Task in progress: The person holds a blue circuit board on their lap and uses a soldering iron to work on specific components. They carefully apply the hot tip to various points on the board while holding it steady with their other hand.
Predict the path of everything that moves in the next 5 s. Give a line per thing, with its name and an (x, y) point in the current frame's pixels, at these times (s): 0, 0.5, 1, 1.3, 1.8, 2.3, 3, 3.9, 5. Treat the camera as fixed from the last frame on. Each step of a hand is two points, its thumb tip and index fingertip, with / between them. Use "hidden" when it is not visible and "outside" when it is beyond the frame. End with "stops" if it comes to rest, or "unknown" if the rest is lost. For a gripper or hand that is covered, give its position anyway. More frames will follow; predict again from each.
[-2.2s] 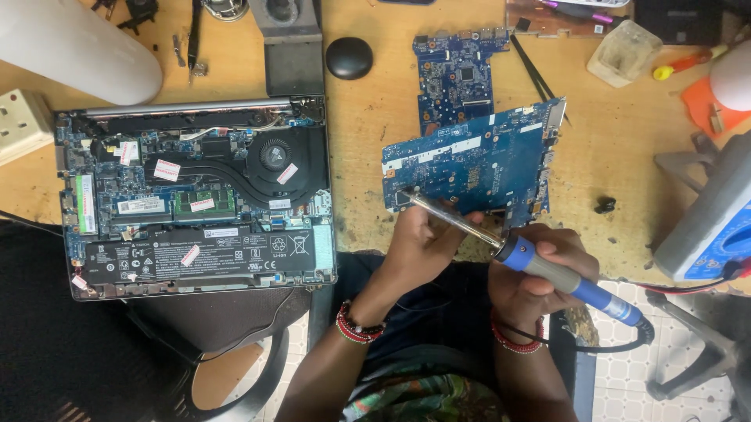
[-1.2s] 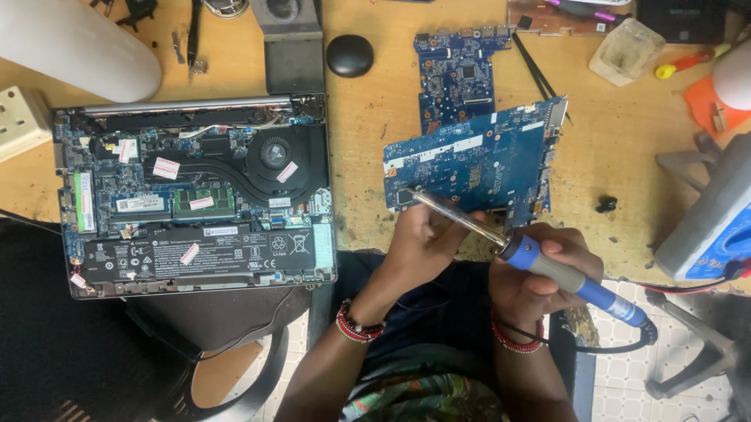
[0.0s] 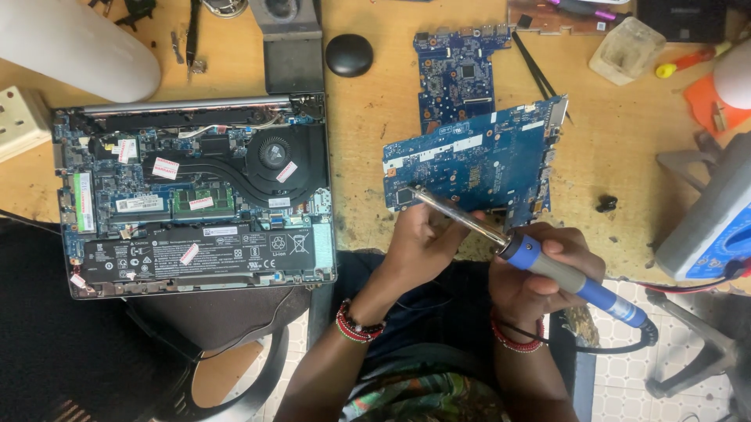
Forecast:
teal-blue circuit board with white stripe: (481, 165) (481, 164) (482, 164) (481, 164) (481, 164) (481, 164) (482, 165) (477, 161) (485, 210)
blue and grey soldering iron: (528, 254) (529, 253) (530, 253) (530, 253) (531, 254) (531, 253) (530, 255) (554, 258) (619, 235)
left hand: (474, 218)/(467, 219) (474, 218)/(467, 217) (471, 217)/(465, 214) (470, 217)/(466, 213) (477, 213)/(464, 221) (475, 216)/(467, 218) (478, 217)/(466, 224) (474, 221)/(479, 219) (459, 225)/(465, 198)
right hand: (555, 287)/(559, 250) (558, 286)/(559, 252) (557, 286)/(561, 253) (559, 286)/(562, 253) (559, 287)/(563, 253) (557, 290)/(563, 255) (556, 288)/(562, 254) (558, 271)/(576, 242) (652, 276)/(666, 243)

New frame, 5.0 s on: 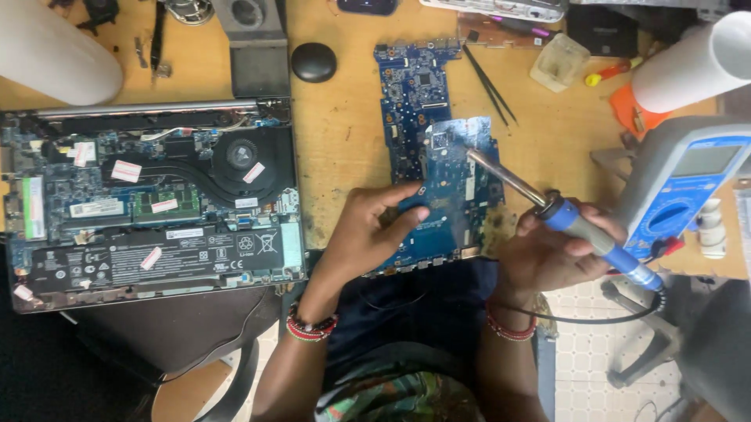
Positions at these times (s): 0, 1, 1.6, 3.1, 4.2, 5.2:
blue and grey soldering iron: (562, 216) (546, 224) (543, 222) stops
left hand: (423, 214)/(427, 188) (419, 209)/(435, 177) stops
right hand: (591, 248)/(600, 220) (580, 260)/(576, 225) (573, 257)/(572, 224) (568, 256)/(569, 223) stops

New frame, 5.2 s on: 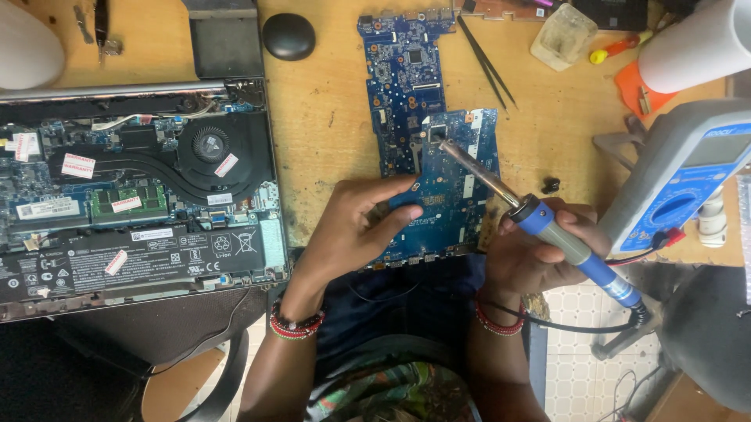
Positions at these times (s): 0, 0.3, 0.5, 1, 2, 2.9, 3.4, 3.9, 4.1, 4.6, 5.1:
left hand: (410, 205)/(429, 168) (412, 205)/(429, 168) (412, 205)/(429, 170) (413, 205)/(430, 170) (414, 206)/(431, 169) (414, 206)/(432, 171) (419, 214)/(422, 182) stops
right hand: (566, 259)/(569, 220) (575, 263)/(575, 223) (572, 265)/(572, 224) (572, 265)/(569, 225) (571, 264)/(569, 224) (569, 264)/(568, 226) (569, 264)/(582, 228) (566, 262)/(576, 227) (565, 260)/(573, 226) stops

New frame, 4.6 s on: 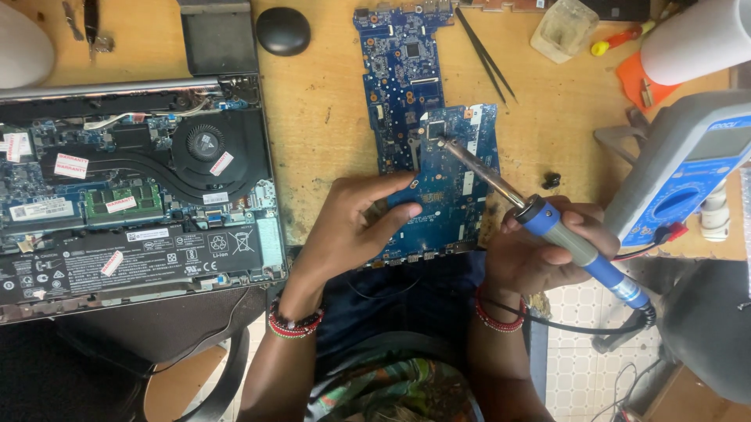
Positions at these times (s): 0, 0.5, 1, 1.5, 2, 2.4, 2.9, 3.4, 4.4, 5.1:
right hand: (565, 257)/(575, 221) (564, 258)/(572, 222) (561, 257)/(571, 221) (561, 259)/(571, 222) (560, 259)/(574, 222) stops

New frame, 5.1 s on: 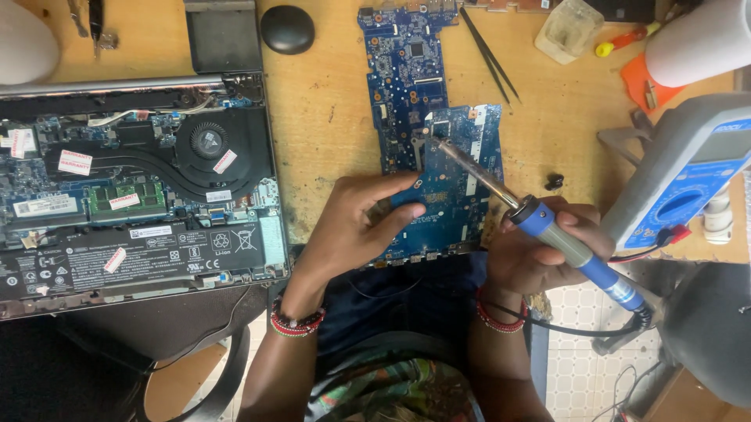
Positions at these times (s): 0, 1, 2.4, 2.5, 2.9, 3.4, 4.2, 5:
left hand: (422, 212)/(423, 179) (420, 207)/(433, 165) stops

